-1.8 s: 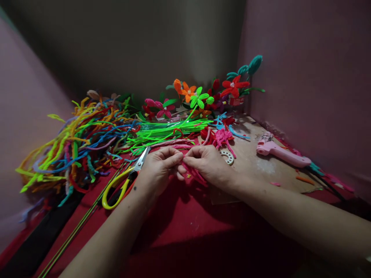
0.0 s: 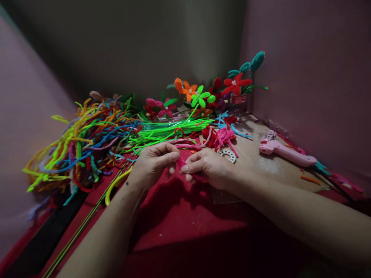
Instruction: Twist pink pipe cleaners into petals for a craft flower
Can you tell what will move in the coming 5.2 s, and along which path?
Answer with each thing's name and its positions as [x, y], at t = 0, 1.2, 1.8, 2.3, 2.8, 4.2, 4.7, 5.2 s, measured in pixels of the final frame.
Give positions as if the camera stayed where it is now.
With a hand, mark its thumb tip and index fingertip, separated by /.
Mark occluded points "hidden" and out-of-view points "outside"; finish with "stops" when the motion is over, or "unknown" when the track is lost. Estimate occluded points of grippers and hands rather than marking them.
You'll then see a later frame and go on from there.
pink pipe cleaner petal: [181, 162] [181, 163] [192, 148] [190, 149] [189, 147] [182, 152] [179, 153] [178, 152]
scissors with yellow and red handles: [127, 173] [127, 173] [127, 173] [127, 173] [127, 173] [120, 185] [160, 181] [162, 183]
left hand: [181, 155]/[178, 157] [183, 153]/[177, 161] [188, 165]/[198, 163] [190, 165]/[196, 166] [185, 163]/[193, 161] [111, 200]/[108, 189] [152, 195]/[160, 172] [155, 196]/[163, 174]
right hand: [181, 171]/[187, 175] [183, 168]/[183, 175] [190, 153]/[194, 151] [192, 145]/[193, 147] [197, 155]/[197, 155] [188, 156]/[191, 153] [187, 159]/[189, 155] [189, 160]/[192, 157]

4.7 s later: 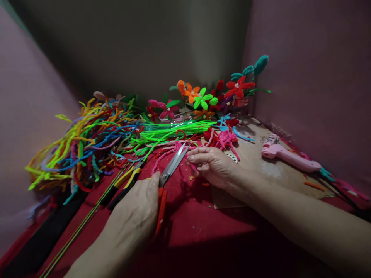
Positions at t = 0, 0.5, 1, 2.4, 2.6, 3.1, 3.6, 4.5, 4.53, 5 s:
pink pipe cleaner petal: [180, 154] [179, 153] [179, 154] [178, 158] [178, 161] [176, 161] [181, 166] [187, 160] [187, 160] [187, 154]
scissors with yellow and red handles: [161, 183] [163, 184] [162, 184] [138, 170] [135, 172] stops
left hand: [152, 197]/[161, 173] [156, 198]/[164, 176] [152, 198]/[161, 177] [145, 173]/[145, 169] [172, 158]/[176, 158] [182, 151]/[178, 159] [184, 157]/[181, 162] [183, 164]/[187, 156] [184, 165]/[188, 158] [189, 168]/[195, 165]
right hand: [189, 161]/[191, 158] [190, 162]/[194, 159] [190, 163]/[192, 159] [191, 166]/[189, 156] [190, 166]/[186, 158] [187, 158]/[190, 168] [184, 163]/[188, 169] [188, 157]/[192, 158] [188, 157]/[193, 158] [189, 161]/[193, 161]

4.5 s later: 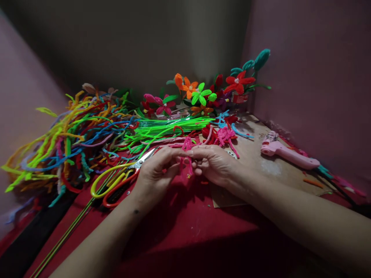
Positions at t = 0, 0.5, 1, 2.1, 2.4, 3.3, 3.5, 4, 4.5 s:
pink pipe cleaner petal: [186, 158] [186, 152] [185, 158] [181, 167] [180, 168] [185, 161] [185, 157] stops
left hand: [182, 164]/[186, 156] [188, 166]/[195, 163] [178, 168]/[184, 168] [184, 175]/[183, 177] [182, 176]/[182, 175] [180, 170]/[185, 160] [181, 172]/[182, 167] [181, 167]/[179, 158] [185, 168]/[184, 150]
right hand: [187, 154]/[192, 156] [188, 159]/[192, 159] [187, 168]/[192, 166] [185, 177]/[186, 176] [186, 177]/[185, 175] [186, 166]/[190, 163] [187, 164]/[192, 162] [186, 167]/[194, 164] [189, 167]/[193, 165]

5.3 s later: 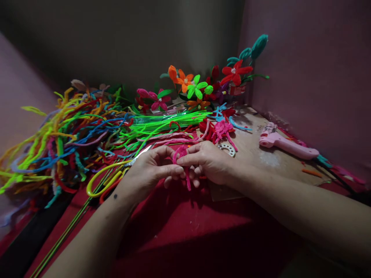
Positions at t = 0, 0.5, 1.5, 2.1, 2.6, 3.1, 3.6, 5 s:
pink pipe cleaner petal: [182, 156] [183, 151] [184, 156] [185, 154] [187, 153] [186, 156] [187, 166] [182, 151]
left hand: [185, 170]/[178, 163] [188, 164]/[185, 160] [190, 176]/[196, 178] [180, 168]/[182, 174] [179, 168]/[181, 172] [183, 158]/[179, 160] [183, 162]/[179, 165] [182, 157]/[183, 156]
right hand: [180, 166]/[181, 169] [181, 154]/[181, 157] [182, 158]/[186, 161] [183, 156]/[184, 155] [185, 155]/[186, 153] [183, 159]/[187, 158] [180, 150]/[185, 155] [175, 158]/[182, 162]

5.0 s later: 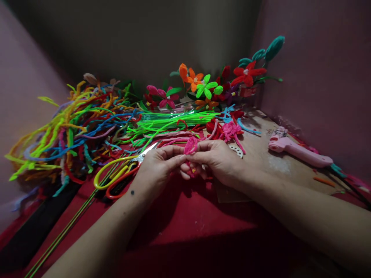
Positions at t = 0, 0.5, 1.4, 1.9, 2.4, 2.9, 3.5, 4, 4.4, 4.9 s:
pink pipe cleaner petal: [191, 149] [193, 157] [192, 157] [195, 155] [196, 157] [194, 155] [197, 161] [193, 153] [192, 151] [189, 147]
left hand: [191, 156]/[192, 155] [187, 158]/[192, 158] [187, 163]/[188, 163] [195, 162]/[195, 165] [197, 165]/[188, 175] [194, 163]/[184, 174] [198, 167]/[187, 178] [194, 161]/[185, 171] [191, 158]/[188, 168] [185, 161]/[186, 164]
right hand: [185, 156]/[191, 160] [191, 148]/[194, 153] [192, 145]/[199, 150] [193, 143]/[200, 151] [196, 146]/[204, 148] [195, 137]/[198, 146] [197, 146]/[206, 149] [200, 132]/[198, 146] [188, 149]/[194, 157] [190, 157]/[191, 161]

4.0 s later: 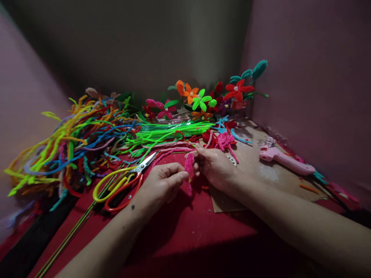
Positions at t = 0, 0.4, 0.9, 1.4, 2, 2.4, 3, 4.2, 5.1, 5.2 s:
pink pipe cleaner petal: [190, 165] [189, 164] [186, 160] [183, 163] [184, 162] [184, 162] [185, 163] [179, 161] [180, 163] [179, 164]
left hand: [191, 173]/[183, 183] [188, 170]/[185, 179] [182, 173]/[184, 176] [186, 168]/[183, 175] [182, 169]/[183, 173] [184, 170]/[183, 174] [187, 169]/[185, 172] [184, 164]/[179, 175] [183, 170]/[183, 171] [183, 172]/[184, 171]
right hand: [196, 146]/[194, 158] [185, 162]/[191, 168] [187, 169]/[188, 173] [187, 175]/[184, 176] [191, 169]/[187, 172] [189, 170]/[192, 175] [190, 172]/[192, 175] [186, 169]/[186, 175] stops

